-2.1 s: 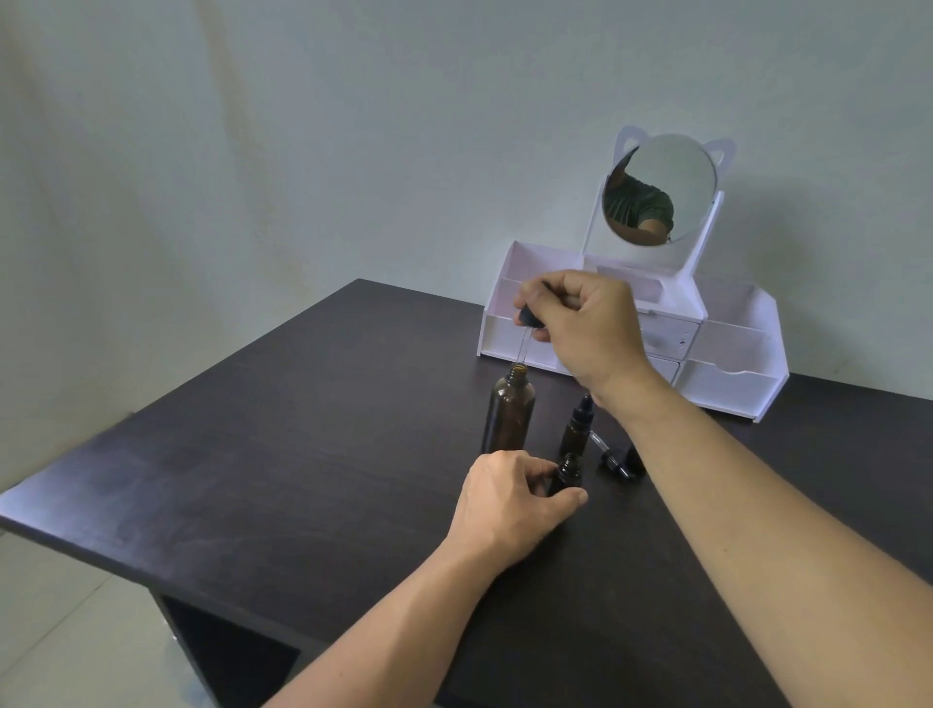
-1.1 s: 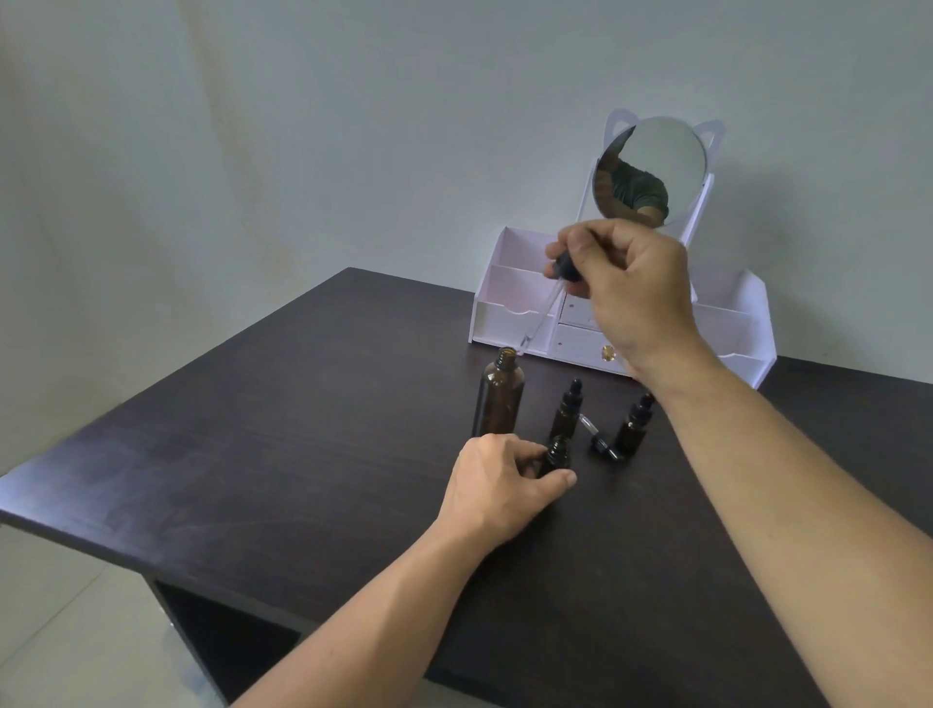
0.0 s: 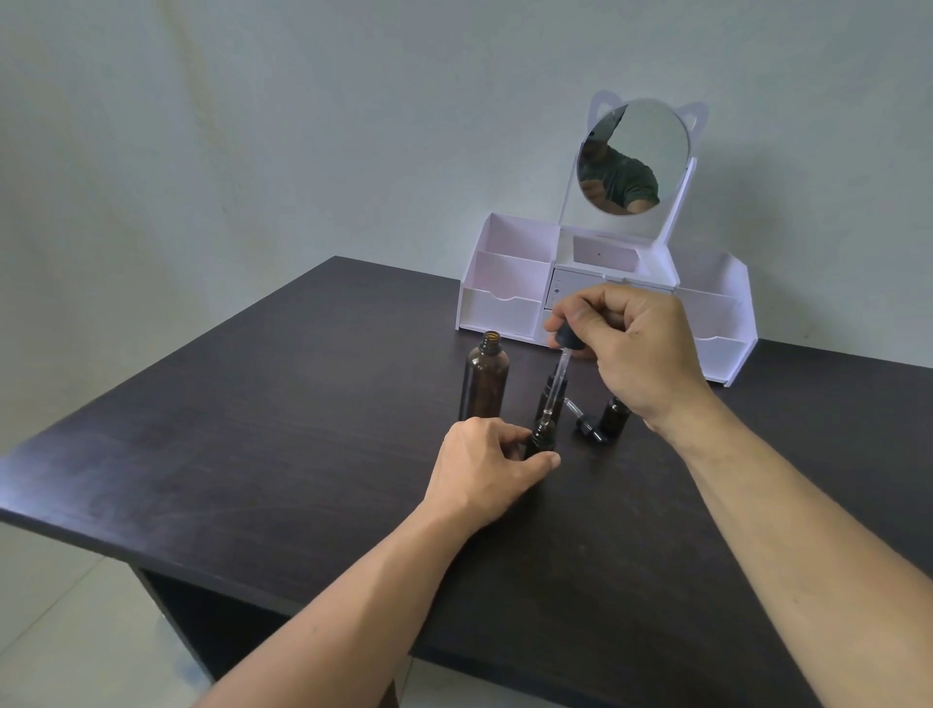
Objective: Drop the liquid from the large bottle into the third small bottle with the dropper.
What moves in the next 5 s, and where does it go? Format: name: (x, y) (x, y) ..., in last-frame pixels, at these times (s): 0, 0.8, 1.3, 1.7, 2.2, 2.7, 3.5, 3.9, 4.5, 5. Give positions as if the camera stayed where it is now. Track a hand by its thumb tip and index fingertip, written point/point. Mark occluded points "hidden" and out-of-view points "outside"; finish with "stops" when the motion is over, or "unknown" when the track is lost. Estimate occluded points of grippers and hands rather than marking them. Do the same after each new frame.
large black dropper cap with long pipette: (569, 337) (529, 243) (493, 321) (490, 335) (529, 262) (584, 307) (569, 342) (573, 261) (493, 316) (492, 333)
left hand: (556, 444)/(536, 430) (557, 445)/(536, 446) (557, 444)/(536, 437) (556, 443)/(533, 422) (557, 444)/(537, 446) (558, 445)/(536, 442) (558, 447)/(533, 444) (557, 448)/(529, 459) (558, 448)/(535, 439) (557, 446)/(533, 441)
right hand: (568, 305)/(553, 315) (537, 205)/(520, 219) (496, 295)/(478, 313) (495, 305)/(469, 320) (529, 231)/(522, 243) (579, 268)/(571, 282) (562, 308)/(558, 327) (575, 225)/(566, 232) (480, 289)/(479, 301) (506, 299)/(510, 306)

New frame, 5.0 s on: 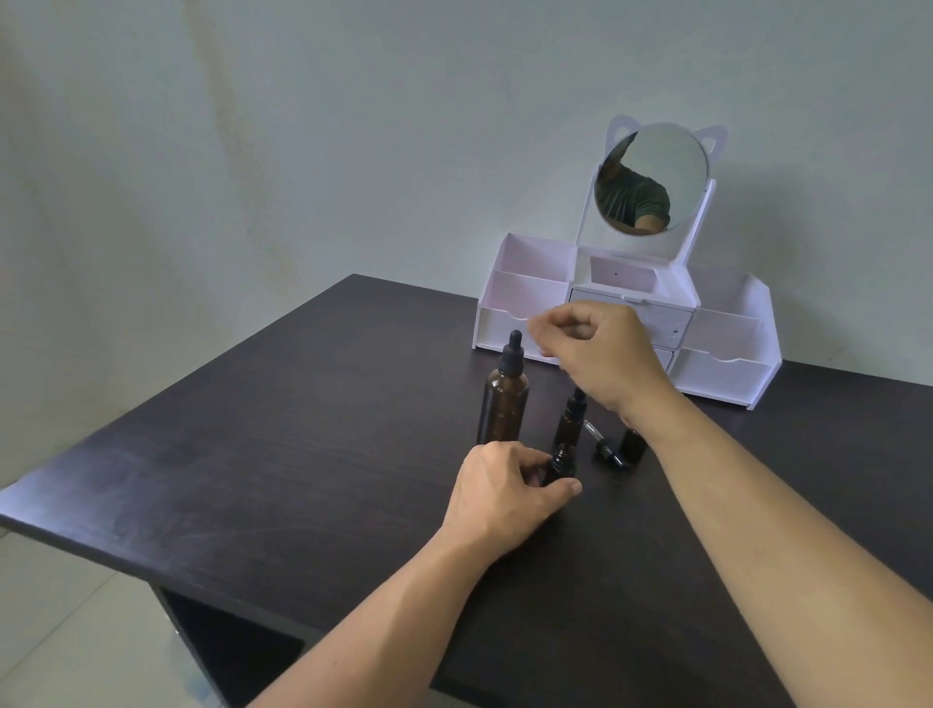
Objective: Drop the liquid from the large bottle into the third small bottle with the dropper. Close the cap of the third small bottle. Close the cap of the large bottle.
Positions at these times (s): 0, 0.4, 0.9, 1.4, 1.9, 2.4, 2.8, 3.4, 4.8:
small amber bottle: (560, 470) (560, 471) (560, 470) (560, 472) (559, 476) (559, 476) (559, 475) (563, 473) (640, 432)
small black dropper cap: (608, 453) (609, 451) (641, 419) (581, 435) (566, 455) (566, 458) (566, 451) (571, 446) (650, 411)
left hand: (578, 471)/(554, 465) (578, 476)/(551, 470) (578, 475)/(555, 454) (579, 479)/(560, 467) (577, 479)/(558, 467) (577, 481)/(560, 475) (574, 480)/(558, 475) (578, 484)/(558, 481) (681, 458)/(655, 462)
right hand: (528, 322)/(531, 329) (610, 445)/(628, 440) (656, 415)/(638, 406) (594, 417)/(563, 408) (539, 419)/(585, 433) (554, 435)/(573, 427) (563, 453)/(548, 431) (587, 471)/(589, 452) (788, 460)/(788, 435)

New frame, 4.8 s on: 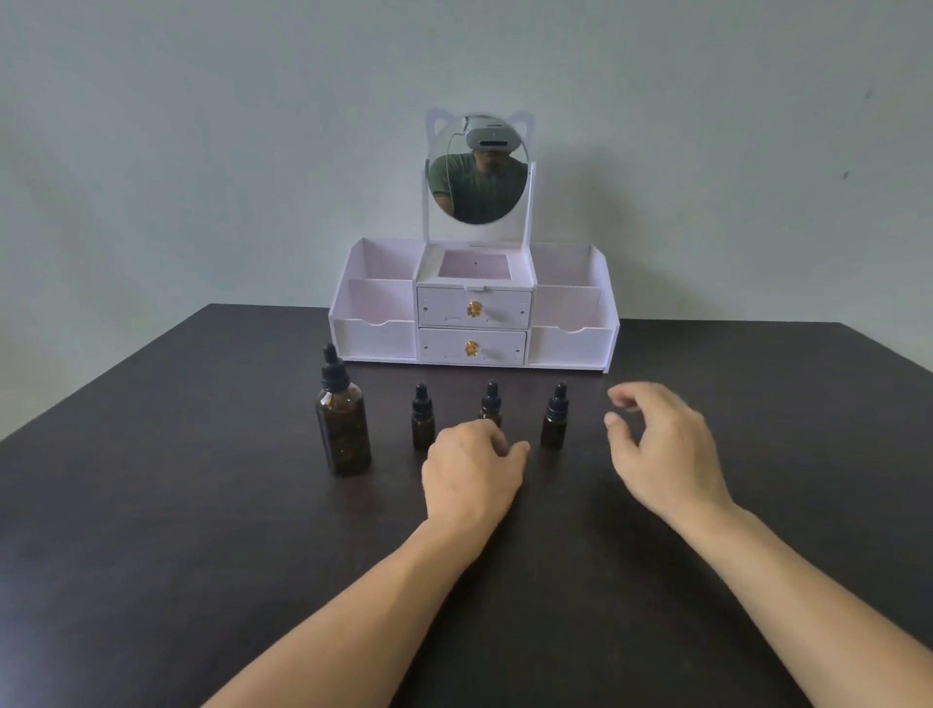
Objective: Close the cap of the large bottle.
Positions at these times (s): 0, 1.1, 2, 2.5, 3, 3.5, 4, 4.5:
small amber bottle: (491, 418) (480, 433) stops
left hand: (524, 436)/(505, 444) (468, 445)/(452, 443) (376, 440)/(337, 412) (371, 442)/(349, 410) (371, 443)/(351, 414) (371, 443)/(352, 413) (370, 444)/(354, 418) (369, 448)/(354, 423)
right hand: (612, 418)/(610, 395) (479, 396)/(471, 358) (423, 427)/(413, 395) (326, 368)/(322, 367) (300, 371)/(350, 362) (320, 373)/(330, 367) (315, 372)/(347, 365) (346, 421)/(368, 398)

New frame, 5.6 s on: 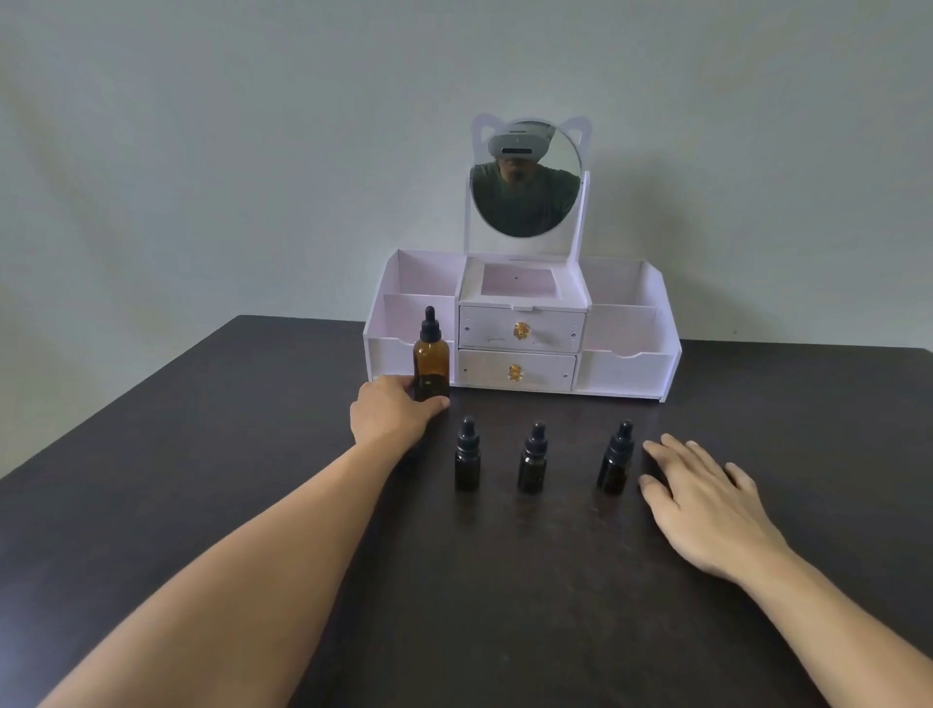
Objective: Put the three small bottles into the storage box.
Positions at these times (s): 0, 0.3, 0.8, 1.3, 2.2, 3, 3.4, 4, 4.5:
small amber bottle: (532, 470) (532, 470) (532, 470) (532, 470) (532, 470) (521, 346) (515, 282) (518, 288) (519, 289)
small black dropper cap: (536, 441) (536, 441) (536, 441) (536, 441) (536, 441) (535, 320) (527, 258) (523, 274) (522, 276)
small amber bottle with black dropper cap: (617, 460) (617, 460) (618, 464) (541, 257) (489, 283) stops
left hand: (447, 394)/(422, 392) (447, 391)/(417, 393) (444, 421)/(413, 391) stops
right hand: (647, 471)/(648, 433) (649, 473)/(650, 435) (624, 463)/(613, 421) (547, 253)/(553, 231) (493, 285)/(497, 244) (533, 325)/(525, 312) (522, 266)/(517, 251) (523, 289)/(516, 276) (513, 313)/(504, 292)

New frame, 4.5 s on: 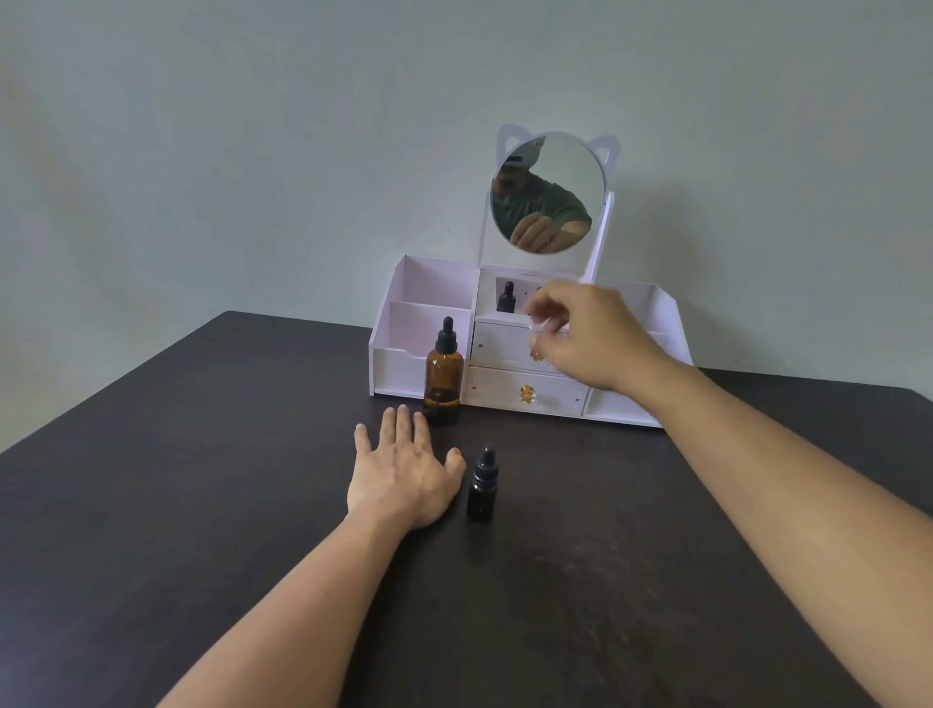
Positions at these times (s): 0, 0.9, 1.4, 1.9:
small amber bottle with black dropper cap: (483, 488) (583, 278) (569, 306) (567, 306)
right hand: (537, 335)/(528, 312) (585, 263)/(587, 253) (561, 311)/(566, 278) (564, 314)/(571, 271)

